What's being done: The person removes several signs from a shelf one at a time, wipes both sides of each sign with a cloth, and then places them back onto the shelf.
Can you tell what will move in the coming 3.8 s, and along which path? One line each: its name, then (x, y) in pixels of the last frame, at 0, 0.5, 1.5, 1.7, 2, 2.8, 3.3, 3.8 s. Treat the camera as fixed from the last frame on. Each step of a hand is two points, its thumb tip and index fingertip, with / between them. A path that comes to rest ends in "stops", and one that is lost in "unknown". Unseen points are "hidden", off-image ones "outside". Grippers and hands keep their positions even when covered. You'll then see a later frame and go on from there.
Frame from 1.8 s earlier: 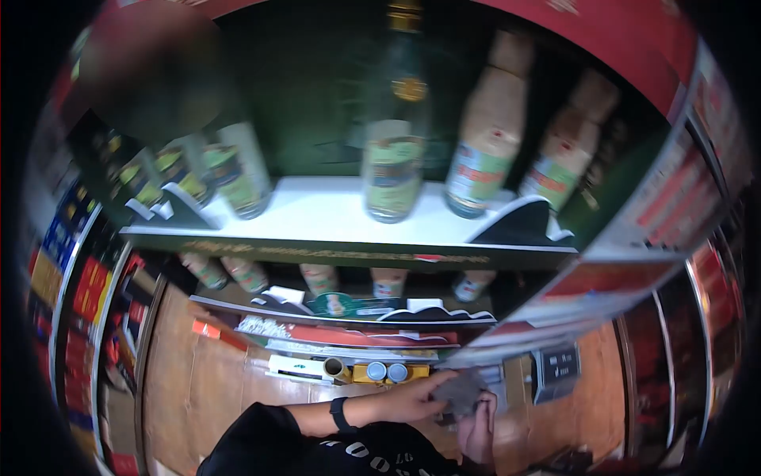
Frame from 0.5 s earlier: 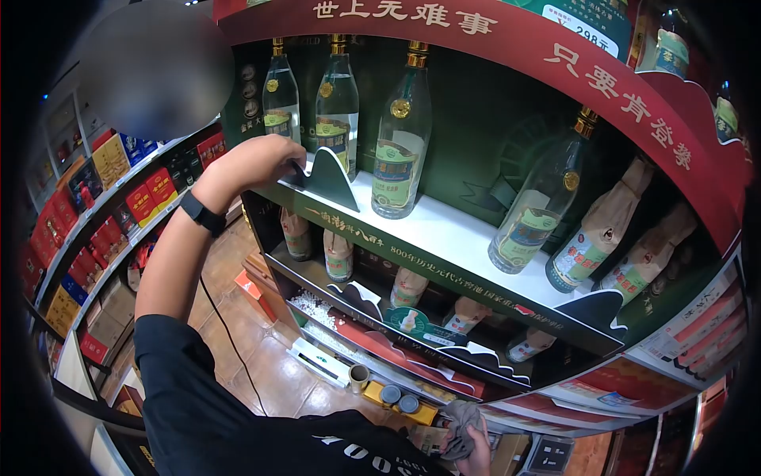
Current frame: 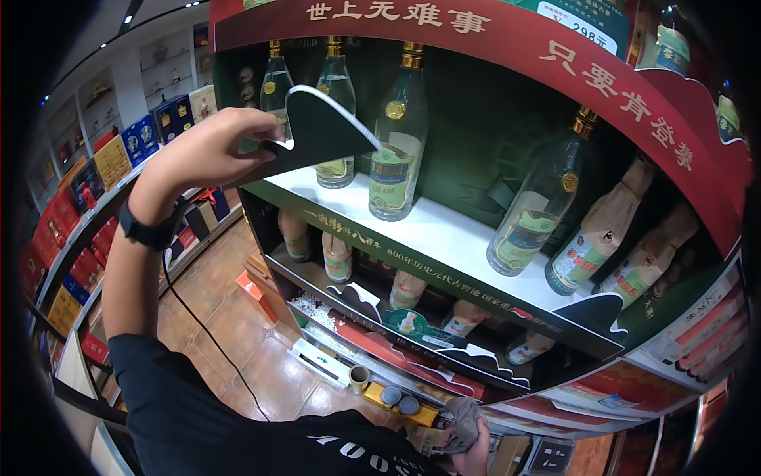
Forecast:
green three-peak mountain sign: (291, 145) (320, 347) (276, 347) (253, 349) (237, 337) (240, 347) (243, 354) (245, 384)
gray cloth: (459, 425) (385, 418) (258, 405) (244, 397) (229, 368) (201, 370) (206, 382) (246, 368)
left hand: (266, 160)/(274, 143) (314, 354)/(311, 342) (250, 313)/(284, 308) (246, 309)/(272, 319) (224, 300)/(245, 300) (229, 315)/(251, 321) (232, 319)/(255, 341) (242, 335)/(273, 360)
right hand: (475, 413)/(467, 402) (387, 417)/(385, 402) (264, 382)/(258, 380) (238, 375)/(238, 372) (227, 387)/(229, 360) (212, 387)/(200, 361) (211, 399)/(208, 380) (247, 383)/(250, 359)

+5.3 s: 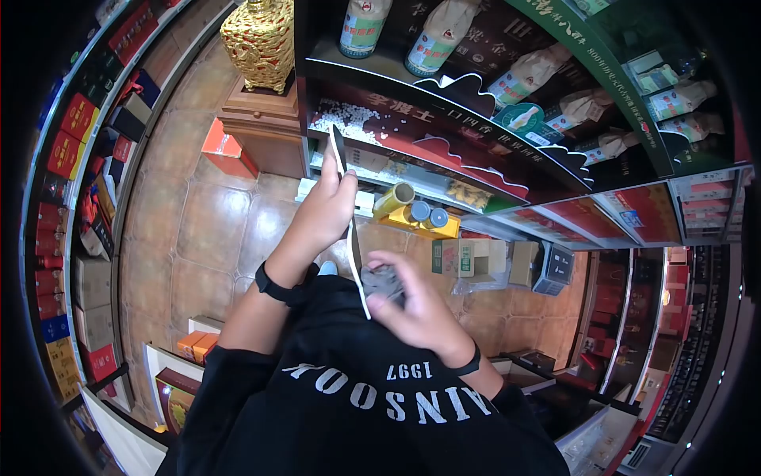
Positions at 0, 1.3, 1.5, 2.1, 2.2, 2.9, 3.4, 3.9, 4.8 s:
green three-peak mountain sign: (351, 224) (339, 193) (339, 186) (344, 196) (343, 196) (312, 187) (295, 194) (323, 202) (335, 231)
gray cloth: (382, 284) (359, 222) (366, 200) (380, 240) (393, 241) (362, 218) (335, 239) (351, 242) (352, 218)
left hand: (353, 173)/(343, 151) (322, 142)/(354, 148) (319, 139)/(357, 142) (326, 139)/(386, 148) (323, 140)/(384, 153) (280, 144)/(325, 146) (262, 154)/(295, 169) (294, 149)/(345, 139) (306, 173)/(376, 186)
right hand: (375, 294)/(378, 256) (374, 253)/(352, 224) (376, 244)/(352, 215) (393, 257)/(368, 212) (407, 252)/(381, 203) (363, 257)/(353, 213) (353, 274)/(336, 240) (373, 261)/(354, 225) (367, 239)/(347, 201)

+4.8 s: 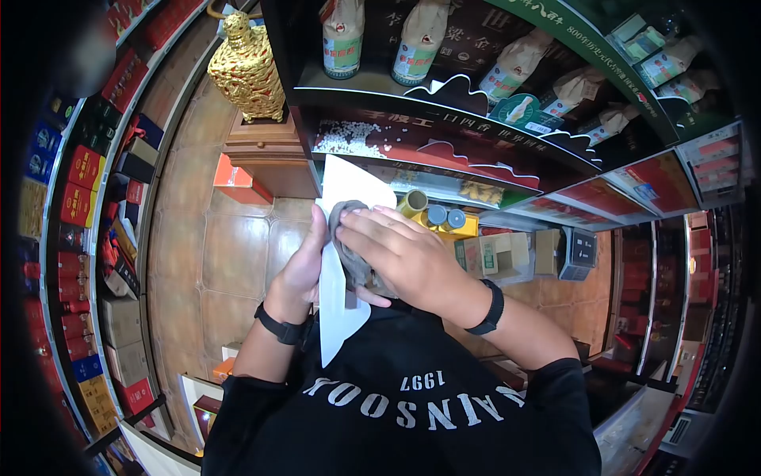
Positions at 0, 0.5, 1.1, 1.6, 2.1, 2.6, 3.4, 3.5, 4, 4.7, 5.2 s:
green three-peak mountain sign: (342, 256) (343, 302) (354, 263) (377, 253) (379, 136) (374, 69) outside outside outside outside outside
gray cloth: (354, 244) (368, 247) (437, 298) (463, 289) (488, 301) (466, 330) (454, 325) (454, 327) (459, 331) (457, 325) (481, 314)
left hand: (307, 205)/(375, 207) (342, 248)/(389, 260) (367, 287)/(395, 226) (381, 274)/(408, 232) (357, 142)/(359, 131) (358, 61)/(360, 52) unknown
right hand: (373, 261)/(346, 229) (390, 272)/(360, 246) (428, 269)/(431, 256) (445, 281)/(449, 273) (481, 289)/(483, 279) (458, 322)/(457, 317) (439, 324)/(439, 317) (440, 323)/(440, 318) (447, 326)/(446, 321) (448, 321)/(446, 318) (474, 311)/(468, 308)

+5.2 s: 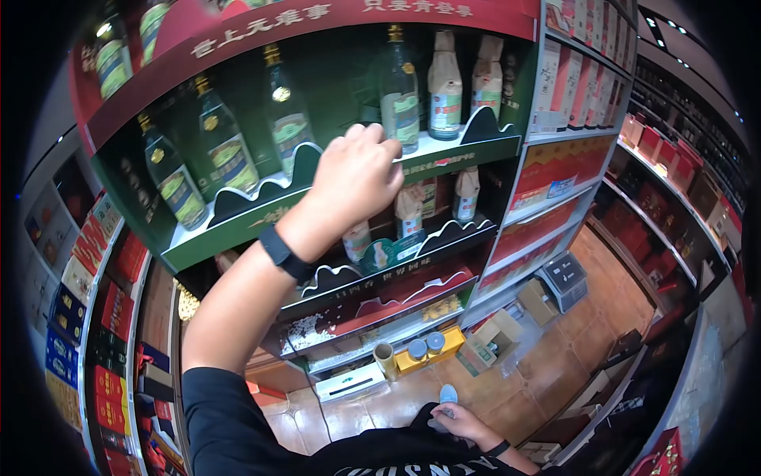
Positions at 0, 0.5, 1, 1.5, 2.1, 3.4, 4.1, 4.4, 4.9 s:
green two-peak mountain sign: (486, 127) (485, 128) (503, 118) (500, 277) (494, 294) (473, 305) (473, 293) (472, 279) (476, 297)
gray cloth: (445, 414) (474, 381) (501, 347) (527, 295) (525, 296) (496, 275) (500, 281) (495, 298) (497, 252)
left hand: (395, 167)/(390, 155) (484, 122)/(472, 111) (502, 109)/(495, 108) (492, 271)/(488, 267) (487, 286)/(482, 280) (477, 287)/(481, 292) (467, 272)/(487, 272) (465, 259)/(484, 257) (474, 276)/(492, 280)
right hand: (434, 415)/(432, 415) (484, 395)/(478, 400) (505, 353)/(495, 356) (531, 289)/(517, 275) (517, 297)/(506, 290) (501, 285)/(496, 272) (504, 302)/(504, 278) (497, 324)/(492, 301) (506, 279)/(499, 260)

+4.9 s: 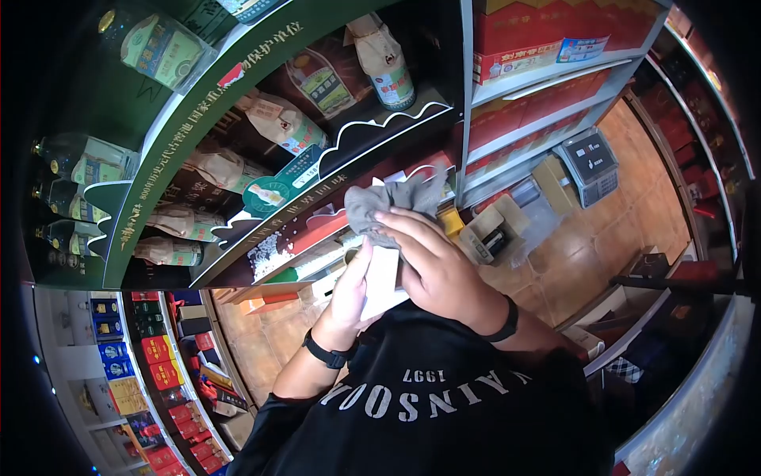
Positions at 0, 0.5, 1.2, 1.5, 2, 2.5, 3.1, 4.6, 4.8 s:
green two-peak mountain sign: (383, 259) (395, 257) (394, 224) (413, 249) (385, 283) outside outside outside outside
gray cloth: (392, 205) (427, 273) (417, 219) (417, 273) (462, 224) (427, 288) (433, 295) hidden hidden
left hand: (361, 240)/(405, 239) (395, 268)/(384, 243) (370, 237)/(391, 233) (360, 241)/(406, 239) (357, 289)/(383, 261) outside outside unknown
right hand: (412, 257)/(390, 227) (414, 264)/(411, 258) (417, 267)/(405, 233) (405, 313)/(381, 295) (466, 231)/(465, 212) (440, 287)/(433, 270) (440, 300)/(433, 283) unknown

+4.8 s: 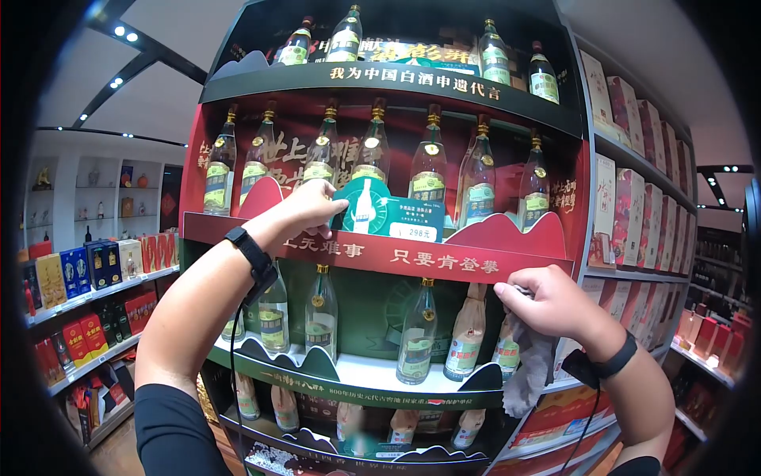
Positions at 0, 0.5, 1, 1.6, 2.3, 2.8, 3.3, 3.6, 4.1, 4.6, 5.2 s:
teal price sign: (388, 212) (394, 187) (343, 305) (236, 456) outside (243, 475) (251, 475) outside outside outside outside
gray cloth: (529, 363) (487, 342) (406, 404) (297, 461) (252, 475) outside outside outside outside outside outside
left hand: (348, 205)/(337, 203) (346, 175)/(341, 177) (252, 303)/(242, 291) (208, 444)/(246, 446) (225, 461)/(253, 468) (226, 454)/(263, 467) (234, 456)/(270, 467) (229, 466)/(258, 475) (225, 468)/outside (213, 466)/outside (232, 475)/(231, 464)
right hand: (500, 292)/(510, 305) (465, 278)/(475, 292) (398, 357)/(418, 281) outside outside/(249, 463) outside outside outside/(245, 475) outside outside/(238, 475) outside

